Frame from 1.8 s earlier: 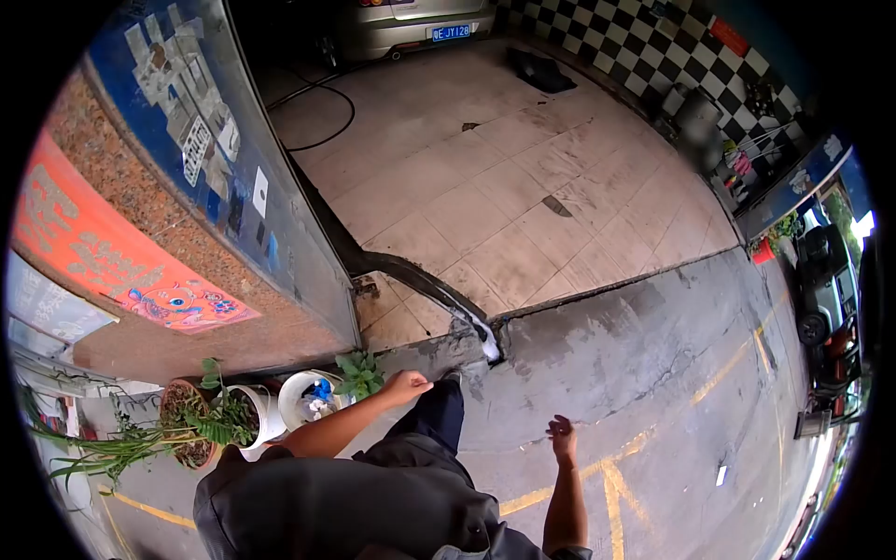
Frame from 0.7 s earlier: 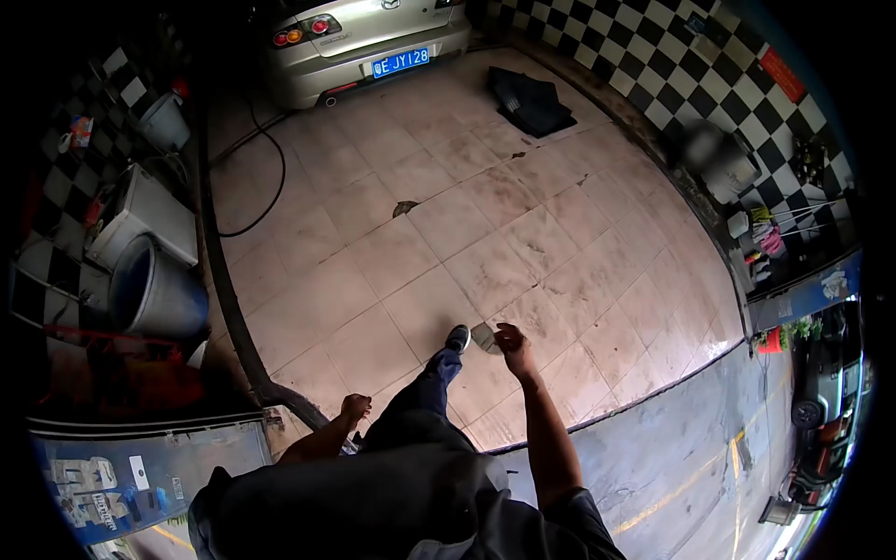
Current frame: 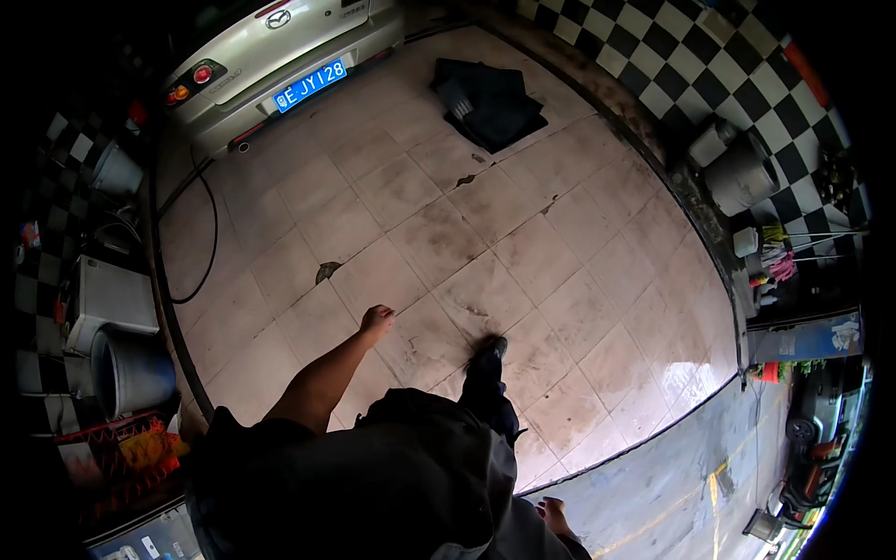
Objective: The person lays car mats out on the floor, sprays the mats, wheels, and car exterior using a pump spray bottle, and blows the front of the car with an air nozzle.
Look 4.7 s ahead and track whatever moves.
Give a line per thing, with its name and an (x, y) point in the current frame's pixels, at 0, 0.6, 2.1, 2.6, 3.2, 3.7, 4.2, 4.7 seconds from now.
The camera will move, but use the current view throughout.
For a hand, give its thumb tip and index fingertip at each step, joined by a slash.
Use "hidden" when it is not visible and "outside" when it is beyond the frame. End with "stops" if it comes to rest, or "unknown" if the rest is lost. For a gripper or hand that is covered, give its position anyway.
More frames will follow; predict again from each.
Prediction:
black carpet mat with tab: (493, 109) (493, 109) (502, 109) (501, 77) (426, 91) (373, 163) stops
ribbed black rubber mat: (472, 112) (472, 112) (472, 112) (472, 112) (472, 112) (472, 112) (472, 112) (489, 138)
left hand: (395, 316)/(394, 320) (484, 229)/(483, 234) (562, 139)/(556, 140) (556, 140)/(551, 145) (554, 147)/(551, 154) stops
right hand: (544, 493)/(544, 493) (602, 187)/(600, 184) (523, 116)/(524, 121) (514, 87)/(516, 91) (446, 81)/(442, 90) (523, 132)/(525, 139) (520, 118)/(518, 122) (523, 136)/(522, 140)

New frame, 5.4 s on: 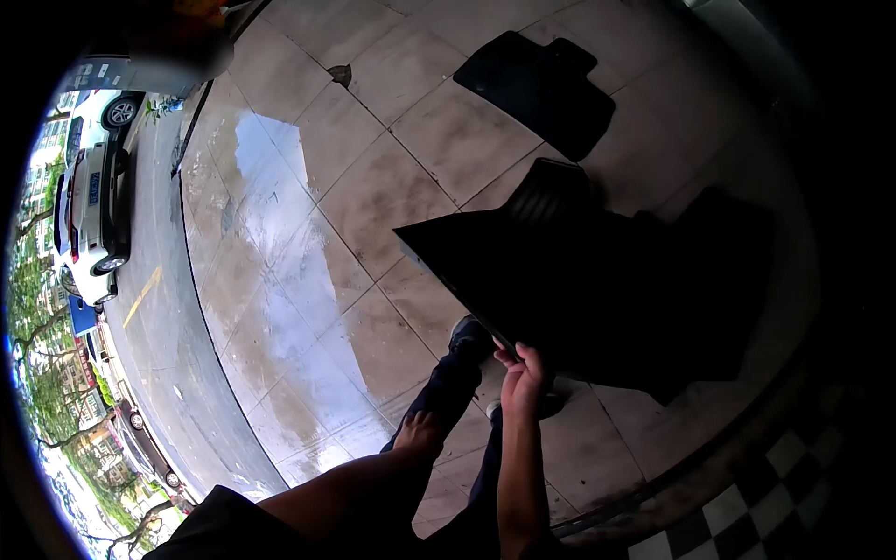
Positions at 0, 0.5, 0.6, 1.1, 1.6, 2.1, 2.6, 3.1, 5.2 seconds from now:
ribbed black rubber mat: (539, 266) (397, 181) stops
long black carpet mat: (714, 266) (714, 266) (714, 266) (714, 266) (714, 266) (714, 266) (693, 295) (746, 318) (788, 368)
left hand: (439, 439)/(441, 431) (437, 434)/(435, 425) (438, 431)/(436, 423) (486, 434)/(480, 424) (529, 443)/(525, 431) (529, 442)/(525, 432) (518, 438)/(516, 429) (527, 450)/(520, 441) (834, 302)/(831, 299)
right hand: (522, 345)/(517, 331) (415, 253)/(426, 246) (447, 280)/(456, 272) (633, 371)/(635, 373) (662, 315)/(676, 315) (668, 324)/(682, 315) (652, 320)/(672, 305) (759, 395)/(767, 385) unknown

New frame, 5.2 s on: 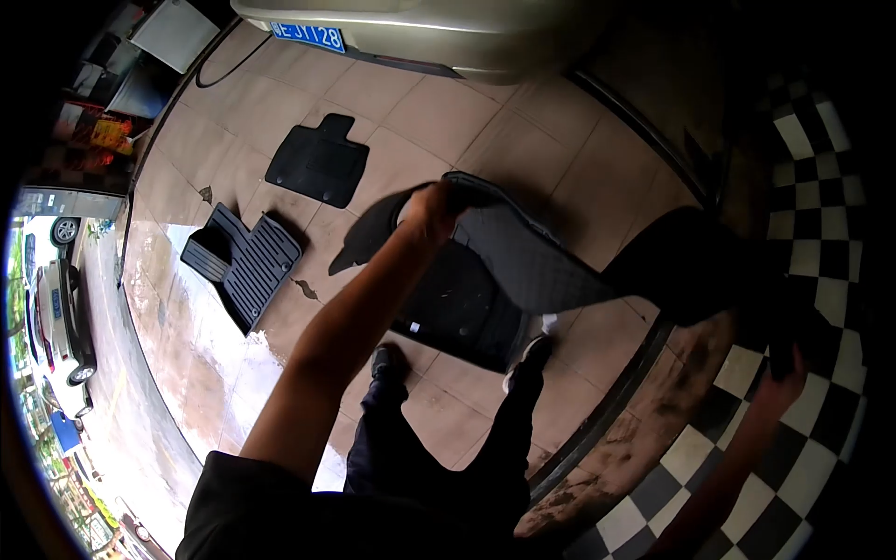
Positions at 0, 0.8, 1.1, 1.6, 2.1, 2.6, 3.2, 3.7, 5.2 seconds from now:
long black carpet mat: (595, 284) (536, 197) stops
rounded black carpet mat: (448, 294) (448, 294) (448, 294) (448, 294) (419, 286) (381, 319) (379, 376) (378, 368) (562, 312)
black rubber tray mat: (493, 319) (493, 319) (493, 319) (493, 319) (468, 304) (431, 340) (418, 406) (395, 421) (299, 414)
left hand: (466, 192)/(468, 191) (515, 223)/(483, 213) (445, 274)/(427, 274) (450, 359)/(446, 371) (452, 353)/(456, 355) (418, 399)/(420, 400) (407, 463)/(409, 461) (377, 464)/(379, 459) (292, 558)/(295, 558)
right hand: (795, 346)/(796, 334) (612, 335)/(612, 334) (562, 367)/(564, 361) (501, 318)/(507, 314) (476, 319)/(492, 316) (428, 374)/(449, 372) (428, 421)/(446, 414) (455, 400)/(477, 392) (428, 532)/(430, 526)

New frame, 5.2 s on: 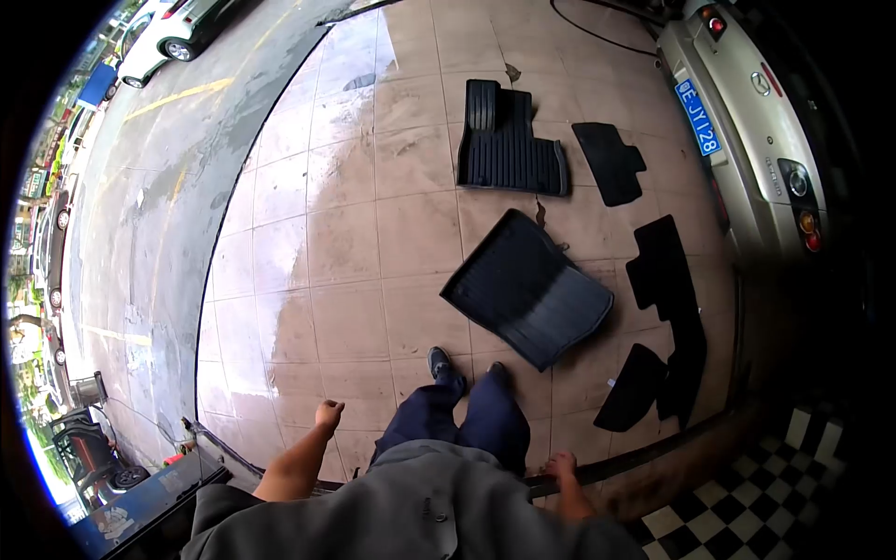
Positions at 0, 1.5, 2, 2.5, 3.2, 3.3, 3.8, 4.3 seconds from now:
left hand: (344, 403)/(338, 405) (321, 36)/(320, 41) outside outside outside outside outside outside
right hand: (554, 456)/(554, 452) (495, 72)/(496, 74) (514, 15)/(515, 17) outside outside outside outside (679, 10)/(679, 10)

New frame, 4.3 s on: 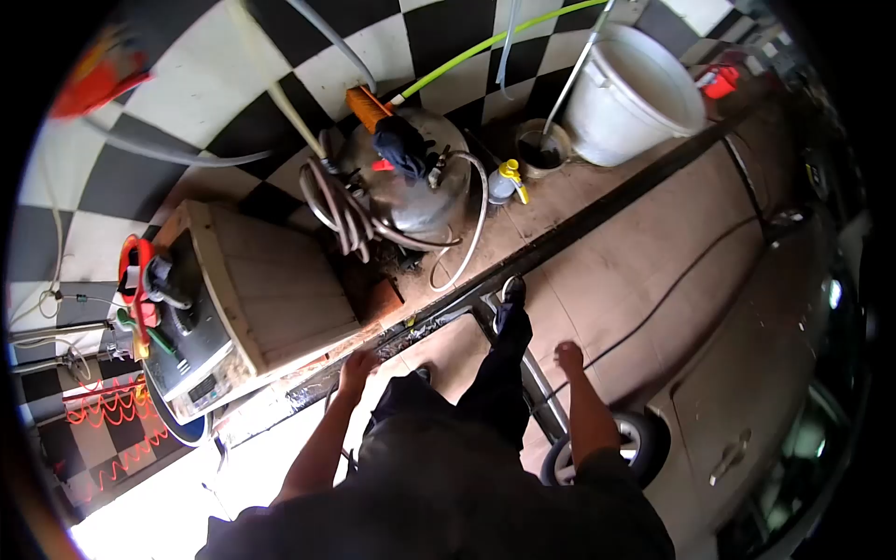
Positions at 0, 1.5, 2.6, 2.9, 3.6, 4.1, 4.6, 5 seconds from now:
pump spray bottle with yellow top: (504, 182) (567, 344) (514, 419) (501, 439) (506, 394) (506, 384) (497, 391) (500, 377)
left hand: (371, 359)/(376, 361) (622, 331)/(629, 327) (632, 449)/(642, 447) (625, 342)/(627, 334) (587, 477)/(582, 476) (583, 480)/(580, 477) (602, 393)/(607, 393) (563, 333)/(568, 331)
right hand: (554, 348)/(555, 346) (581, 343)/(588, 346) (541, 459)/(558, 457) (553, 471)/(542, 461) (564, 437)/(557, 426) (565, 442)/(550, 432) (548, 449)/(546, 439) (548, 422)/(540, 417)

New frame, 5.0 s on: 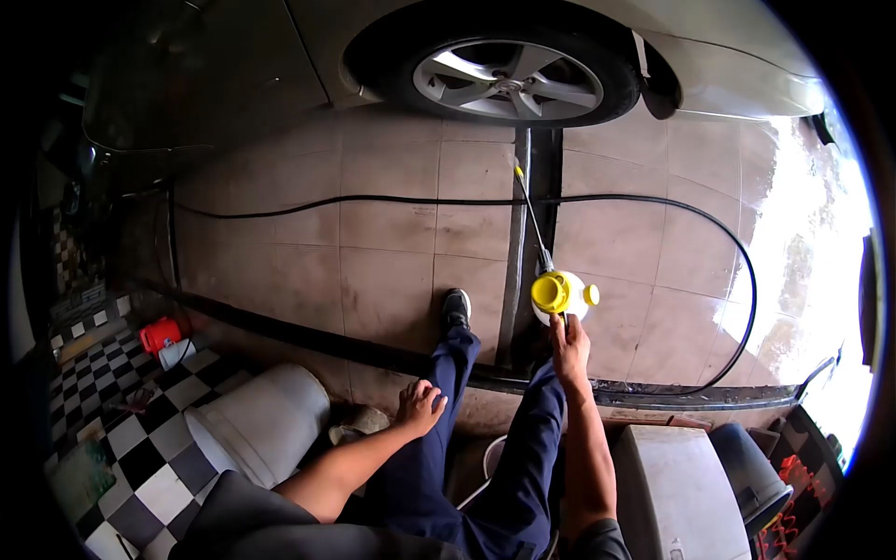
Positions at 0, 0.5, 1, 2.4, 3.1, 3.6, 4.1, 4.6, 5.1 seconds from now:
pump spray bottle with yellow top: (560, 295) (534, 273) (541, 266) (524, 260) (548, 267) (521, 310) (649, 402) (395, 316) (520, 355)
left hand: (445, 401)/(437, 396) (444, 401)/(437, 395) (445, 399)/(438, 393) (438, 399)/(432, 394) (440, 399)/(434, 394) (422, 398)/(413, 391) (352, 418)/(345, 417) (336, 441)/(331, 440) (355, 446)/(348, 443)
right hand: (558, 317)/(562, 328) (527, 284)/(527, 297) (555, 308)/(544, 313) (511, 264)/(516, 277) (551, 290)/(542, 297) (547, 358)/(544, 359) (678, 402)/(658, 409) (407, 345)/(409, 355) (546, 357)/(540, 374)

